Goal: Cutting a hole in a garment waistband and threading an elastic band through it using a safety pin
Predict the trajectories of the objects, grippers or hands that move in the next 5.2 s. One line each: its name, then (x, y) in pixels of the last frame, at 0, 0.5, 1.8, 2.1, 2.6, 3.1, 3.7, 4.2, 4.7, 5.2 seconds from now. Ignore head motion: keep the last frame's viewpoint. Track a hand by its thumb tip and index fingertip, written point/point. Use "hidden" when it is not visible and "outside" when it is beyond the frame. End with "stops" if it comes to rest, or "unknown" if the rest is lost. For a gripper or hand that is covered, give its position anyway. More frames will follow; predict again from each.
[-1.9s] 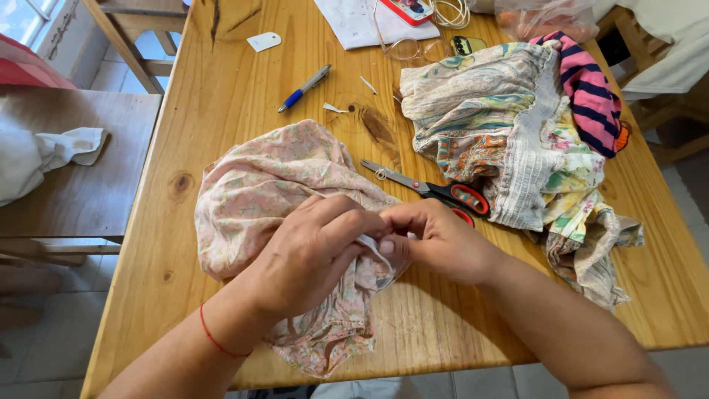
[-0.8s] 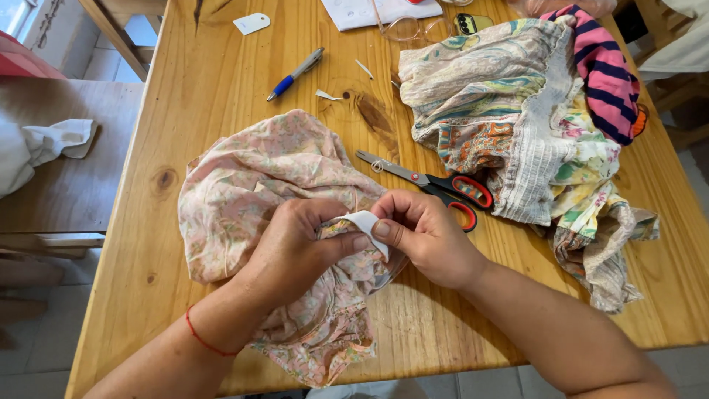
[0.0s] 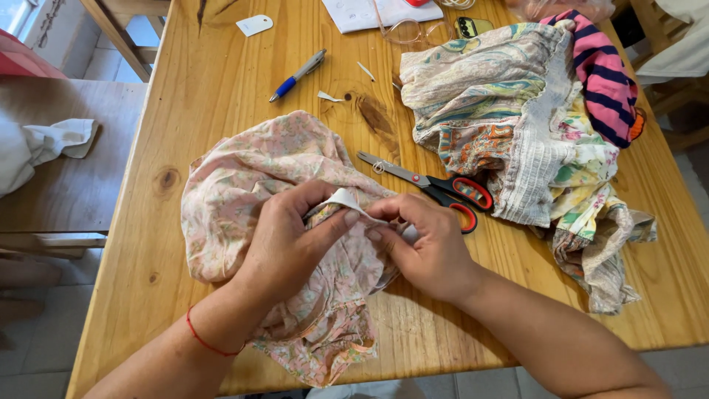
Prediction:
red and black scissors: (425, 183) (425, 183) (439, 175) (447, 204) (442, 208) (444, 209) (440, 204) (454, 193) (442, 217) (445, 220)
white elastic band: (348, 202) (364, 224) (396, 249) (396, 255) (390, 267) stops
left hand: (356, 213)/(352, 204) (366, 231)/(366, 233) (346, 213)/(349, 209) (352, 215)/(356, 216) (355, 215)/(360, 215) (355, 216)/(360, 214) (360, 217)/(361, 217) (353, 217)/(355, 217) (353, 215)/(357, 209) (357, 219)/(361, 214)
right hand: (367, 232)/(370, 216) (377, 223)/(381, 229) (409, 154)/(401, 156) (385, 187)/(366, 188) (370, 209)/(370, 216) (368, 211)/(373, 217) (368, 210)/(376, 208) (403, 209)/(364, 179) (371, 213)/(366, 217) (365, 214)/(368, 221)

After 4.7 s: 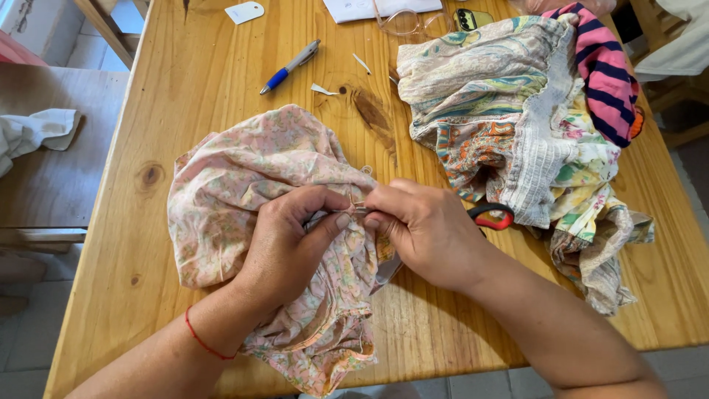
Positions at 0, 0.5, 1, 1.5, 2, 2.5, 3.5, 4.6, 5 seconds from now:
red and black scissors: (441, 218) (443, 222) (439, 221) (439, 221) (438, 205) (425, 218) (427, 216) (435, 207) (426, 222)
white elastic band: (387, 270) (386, 270) (386, 269) (386, 270) (391, 264) (384, 270) (385, 270) (357, 210) (348, 213)
left hand: (348, 214)/(351, 208) (351, 218)/(356, 213) (350, 219)/(354, 216) (349, 218)/(355, 213) (352, 221)/(355, 214) (353, 228)/(359, 223) (351, 225)/(354, 220) (339, 205)/(350, 216) (341, 221)/(351, 214)
right hand: (366, 213)/(361, 217) (360, 214)/(363, 221) (361, 214)/(365, 220) (357, 211)/(370, 218) (369, 196)/(372, 190) (365, 214)/(363, 217) (368, 210)/(363, 218) (369, 219)/(362, 214) (340, 245)/(361, 219)

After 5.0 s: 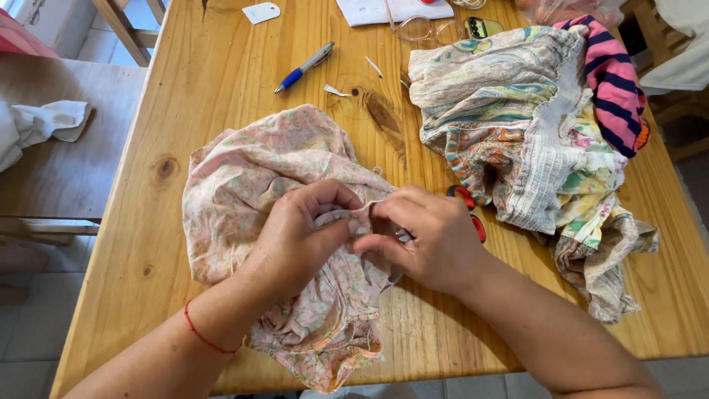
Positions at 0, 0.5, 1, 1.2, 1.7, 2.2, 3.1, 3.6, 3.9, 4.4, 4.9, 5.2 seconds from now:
red and black scissors: (439, 224) (434, 225) (437, 224) (436, 222) (440, 221) (438, 223) (437, 225) (447, 211) (447, 218) (440, 209) (441, 216) (471, 205)
white elastic band: (361, 213) (364, 215) (366, 211) (362, 215) (361, 208) (366, 209) (357, 202) (363, 201) (368, 205) (370, 201) (346, 190) (308, 156)
left hand: (354, 220)/(363, 213) (362, 234)/(355, 214) (358, 222)/(356, 213) (354, 219)/(357, 223) (357, 218)/(354, 218) (367, 225)/(364, 215) (339, 191)/(339, 201) (347, 194)/(351, 207) (373, 205)/(377, 199) (360, 212)/(369, 203) (318, 188)/(336, 194) (276, 160)/(285, 157)
right hand: (353, 243)/(373, 219) (369, 222)/(367, 224) (370, 218)/(374, 226) (368, 217)/(372, 220) (375, 209)/(372, 210) (368, 219)/(379, 226) (377, 227)/(381, 233) (380, 202)/(388, 217) (369, 214)/(387, 214) (379, 213)/(372, 219) (420, 236)/(394, 230) (411, 205)/(407, 200)

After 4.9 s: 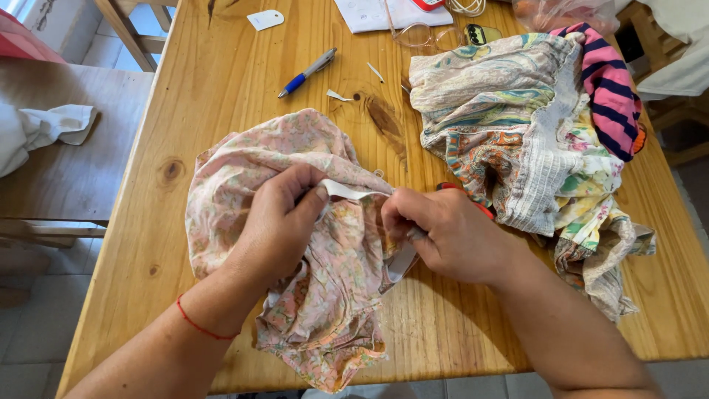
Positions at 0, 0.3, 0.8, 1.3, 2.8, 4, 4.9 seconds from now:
red and black scissors: (442, 217) (471, 207) (465, 200) (453, 202) stops
white elastic band: (349, 192) (312, 158) (341, 178) (356, 200) (357, 194) (361, 184) (364, 182)
left hand: (322, 190)/(339, 195) (281, 162)/(289, 159) (348, 206)/(350, 180) (356, 235)/(366, 159) (352, 230)/(364, 188) (344, 227)/(334, 242) (348, 198)/(349, 230)
right hand: (421, 236)/(395, 230) (413, 206)/(409, 202) (395, 192)/(386, 182) (404, 193)/(402, 147) (374, 232)/(374, 213) (448, 147)/(450, 155) (360, 234)/(374, 231)

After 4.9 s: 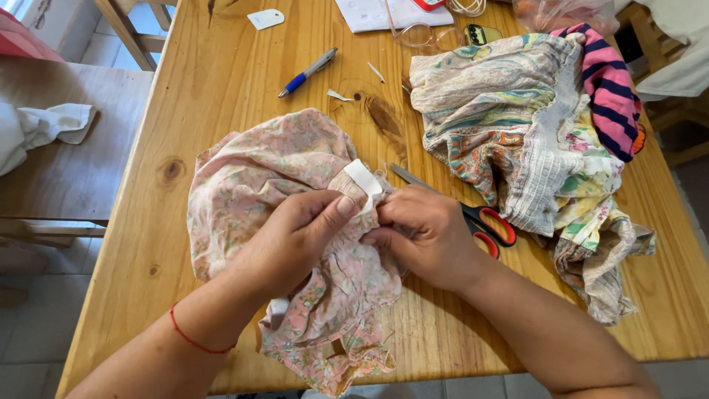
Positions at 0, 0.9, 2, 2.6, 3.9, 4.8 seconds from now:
white elastic band: (364, 183) (354, 182) (362, 201) (350, 185) (363, 208) (341, 208)
left hand: (348, 199)/(349, 231) (333, 185)/(345, 207) (366, 224)/(366, 218) (330, 195)/(332, 199) (361, 214)/(353, 228) (357, 196)/(351, 212)
right hand: (361, 235)/(374, 232) (362, 232)/(398, 240) (367, 217)/(381, 215) (397, 196)/(417, 206) (363, 230)/(365, 227) (377, 215)/(366, 189)

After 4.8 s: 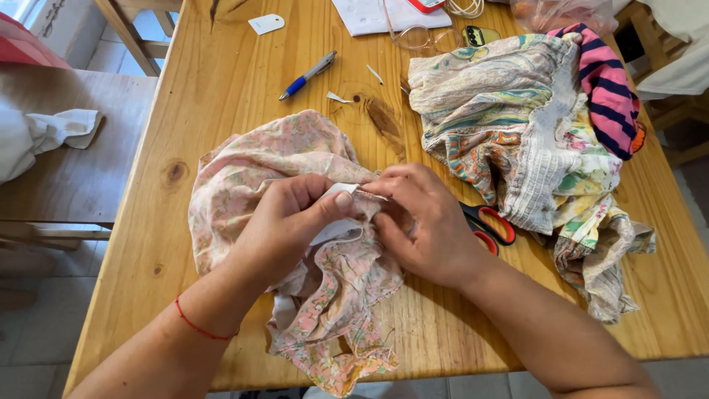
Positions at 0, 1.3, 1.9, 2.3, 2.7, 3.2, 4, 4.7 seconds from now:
white elastic band: (339, 207) (345, 199) (357, 211) (352, 212) (367, 219) (368, 226) (370, 221) (373, 220)
left hand: (355, 195)/(349, 211) (353, 221)/(361, 180) (347, 206)/(347, 210) (352, 215)/(357, 209) (356, 226)/(354, 237) (356, 231)/(348, 242) (360, 228)/(347, 241) (364, 232)/(349, 247)
right hand: (374, 214)/(364, 189) (380, 211)/(373, 211) (367, 214)/(377, 222) (363, 215)/(374, 223) (383, 212)/(386, 204) (369, 236)/(382, 228) (374, 215)/(373, 211) (389, 215)/(389, 207)

